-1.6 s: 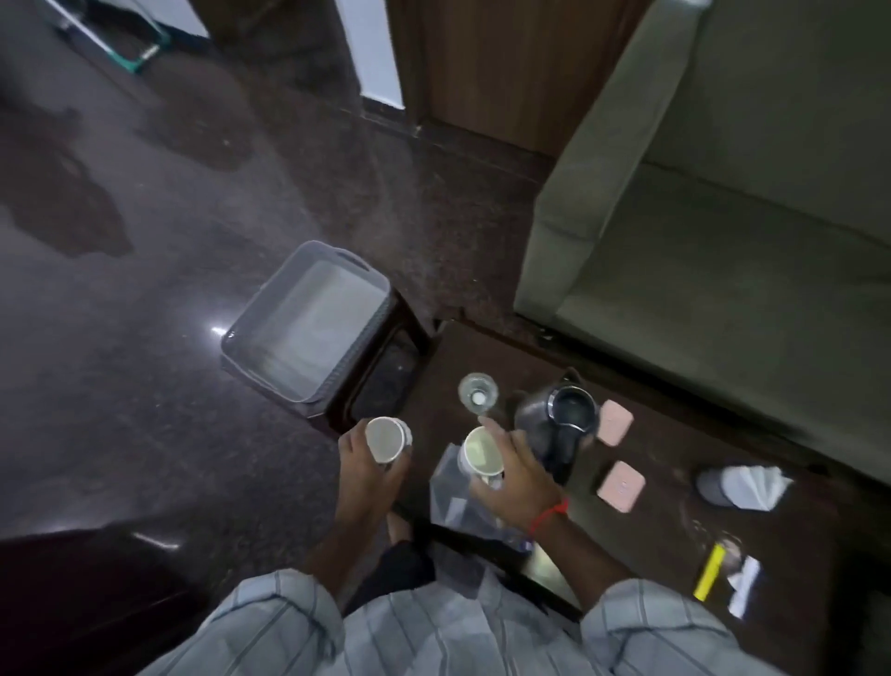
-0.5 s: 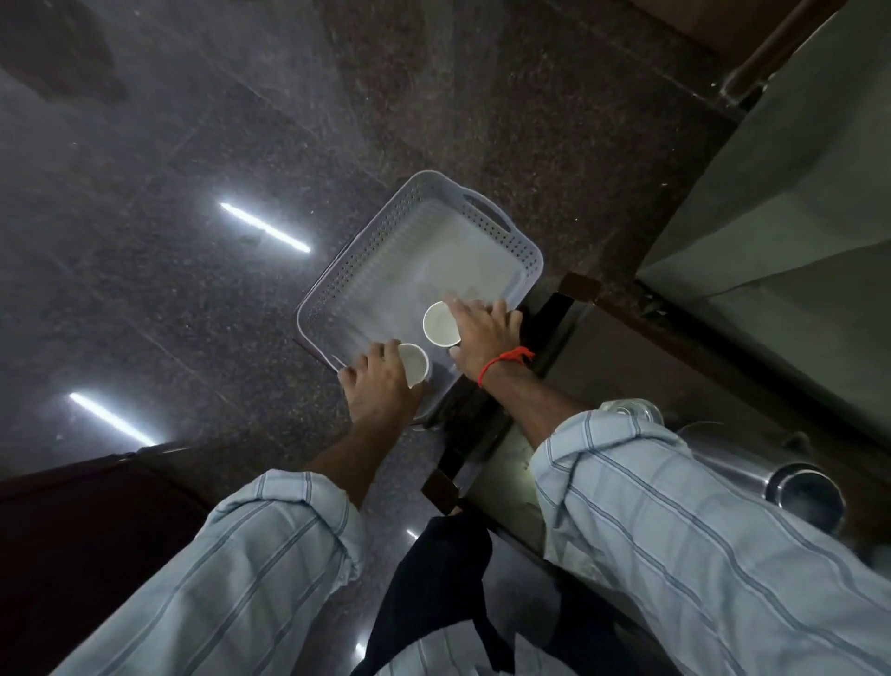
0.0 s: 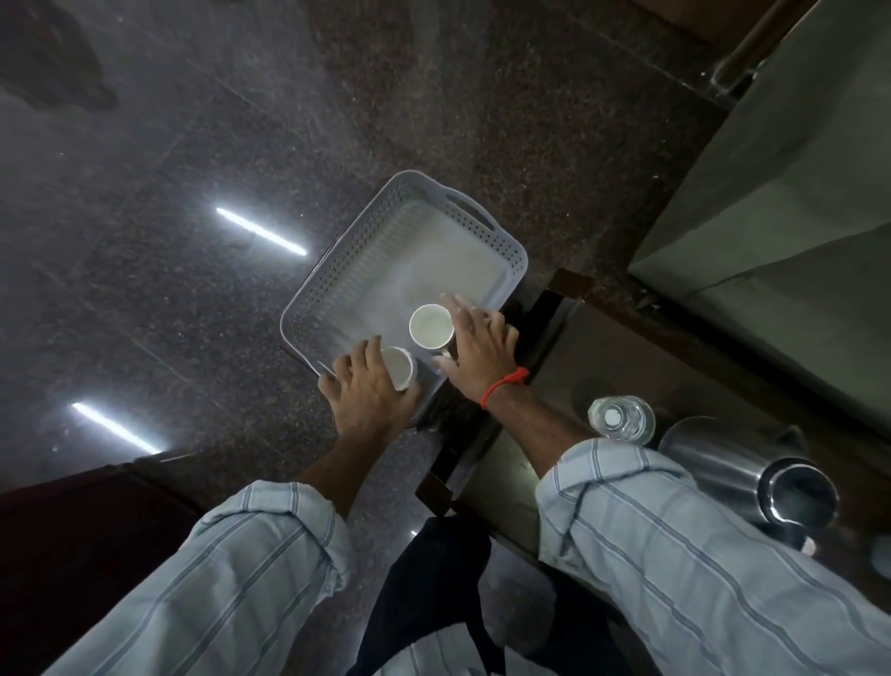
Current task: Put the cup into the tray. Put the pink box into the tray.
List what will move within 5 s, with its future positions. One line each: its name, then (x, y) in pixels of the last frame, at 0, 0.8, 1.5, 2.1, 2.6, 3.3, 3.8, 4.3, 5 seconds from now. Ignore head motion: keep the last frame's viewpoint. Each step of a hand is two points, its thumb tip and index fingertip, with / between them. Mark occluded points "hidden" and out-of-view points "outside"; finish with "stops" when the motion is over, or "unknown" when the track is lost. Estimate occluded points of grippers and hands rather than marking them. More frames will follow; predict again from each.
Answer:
small pink box: (803, 477) (803, 477) (803, 477) (803, 477) (814, 472) (827, 507) (866, 479) (383, 354) (341, 309)
small pink box: (781, 541) (781, 541) (781, 541) (781, 541) (797, 541) (835, 577) outside (535, 342) (377, 278)
left hand: (421, 376)/(376, 341) (764, 565)/(780, 528) (881, 640)/(887, 589) (805, 579)/(797, 533) (854, 546)/(848, 511) (863, 555)/(871, 502) outside (420, 380)/(368, 339) (362, 310)/(316, 296)
right hand: (436, 362)/(449, 298) (832, 590)/(836, 545) outside (862, 637)/outside (810, 582)/(854, 557) (837, 596)/(880, 584) outside (543, 397)/(549, 319) (376, 308)/(390, 260)

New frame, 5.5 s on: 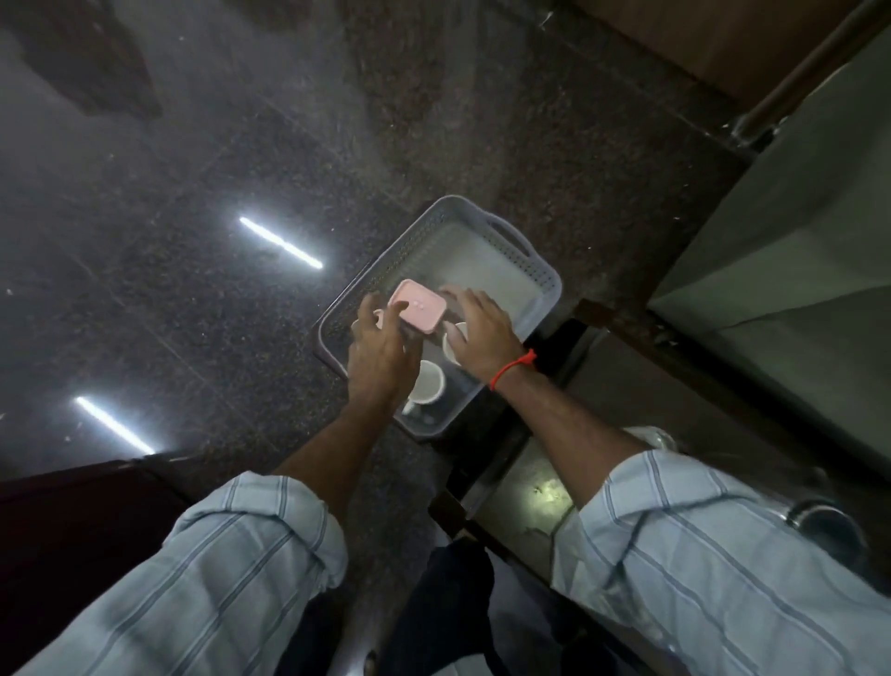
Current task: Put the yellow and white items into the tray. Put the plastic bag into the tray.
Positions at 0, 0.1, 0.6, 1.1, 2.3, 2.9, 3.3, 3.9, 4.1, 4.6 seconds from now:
yellow sachet: outside outside outside outside outside (710, 421) (481, 300) (472, 286) stops
white sachets: outside outside outside outside (841, 658) (834, 443) (564, 311) (519, 288) (527, 290) (555, 317)
left hand: (417, 334)/(402, 308) (450, 342)/(435, 312) (828, 494)/(804, 444) outside outside (739, 461)/(750, 455) (499, 302)/(476, 275) (465, 271)/(438, 256) (471, 281)/(462, 273) (567, 474)/(558, 459)
right hand: (451, 330)/(446, 291) (481, 337)/(475, 297) outside outside outside outside (573, 322)/(584, 316) (523, 293)/(516, 275) (542, 295)/(534, 275) (614, 480)/(606, 469)

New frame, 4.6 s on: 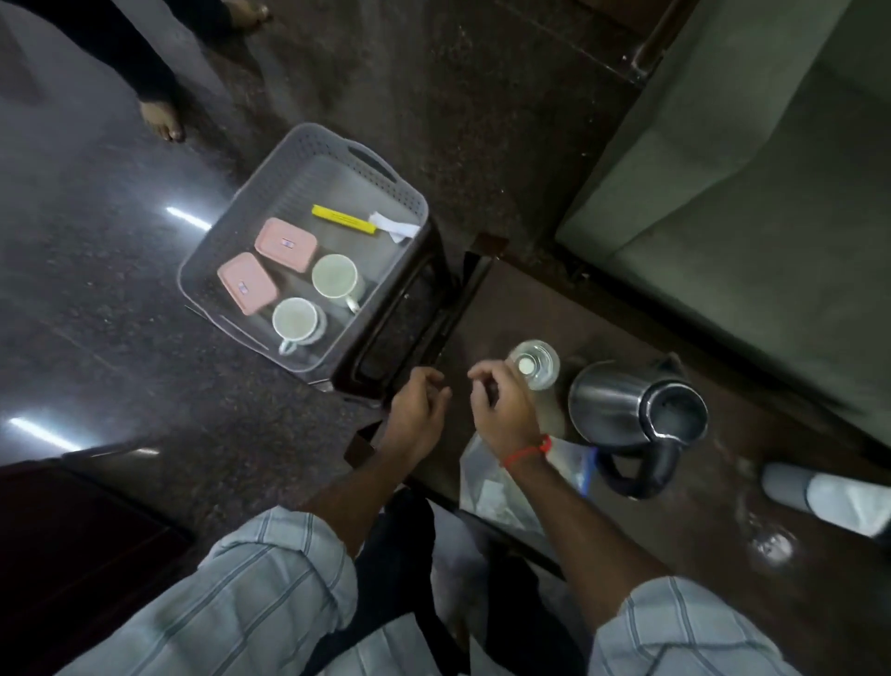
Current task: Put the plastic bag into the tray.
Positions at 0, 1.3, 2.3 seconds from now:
clear plastic zip bag: (518, 488) (441, 366) (331, 208)
left hand: (445, 392)/(438, 380) (372, 346)/(369, 336) (281, 216)/(275, 195)
right hand: (481, 387)/(472, 377) (488, 378)/(495, 373) (373, 223)/(378, 199)

